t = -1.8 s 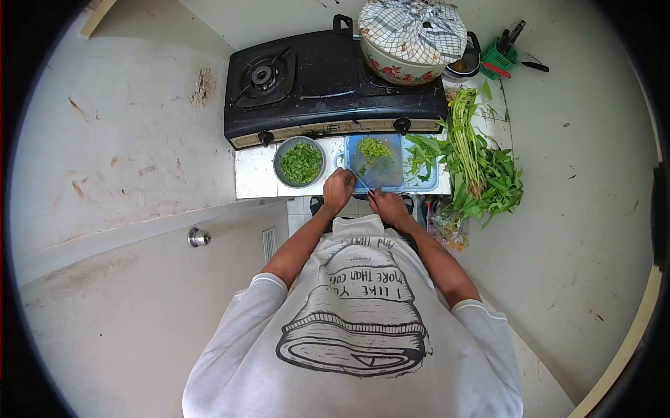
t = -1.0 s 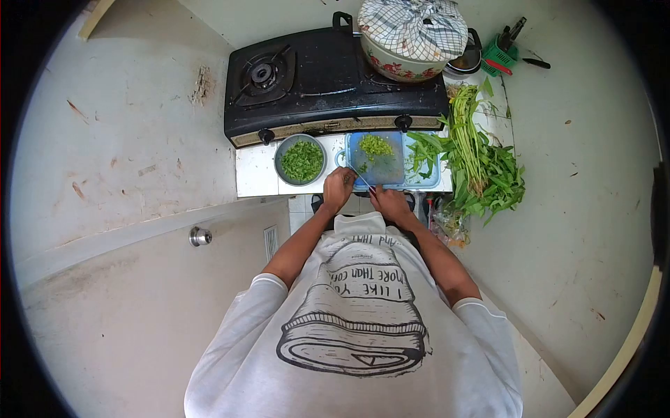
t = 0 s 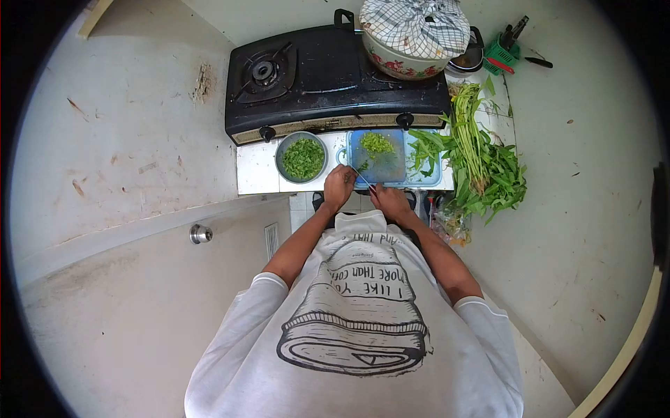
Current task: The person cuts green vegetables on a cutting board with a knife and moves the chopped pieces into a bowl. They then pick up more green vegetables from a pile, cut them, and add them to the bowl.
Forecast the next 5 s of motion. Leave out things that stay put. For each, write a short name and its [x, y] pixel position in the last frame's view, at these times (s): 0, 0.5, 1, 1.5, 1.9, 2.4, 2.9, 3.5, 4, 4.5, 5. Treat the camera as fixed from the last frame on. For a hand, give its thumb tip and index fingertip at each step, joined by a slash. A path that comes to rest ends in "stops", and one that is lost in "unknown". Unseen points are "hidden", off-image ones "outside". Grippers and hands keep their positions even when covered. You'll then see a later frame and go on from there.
knife with red handle: [365, 181] [367, 179] [365, 181] [364, 181] [367, 182] [379, 171] [376, 175] [369, 176] stops
right hand: [372, 195]/[380, 191] [373, 193]/[381, 189] [371, 194]/[379, 189] [371, 195]/[379, 190] [374, 195]/[381, 190] [386, 186]/[393, 183] [381, 190]/[389, 187] [374, 190]/[383, 189] [377, 191]/[385, 189] [372, 186]/[380, 185] [375, 191]/[383, 191]

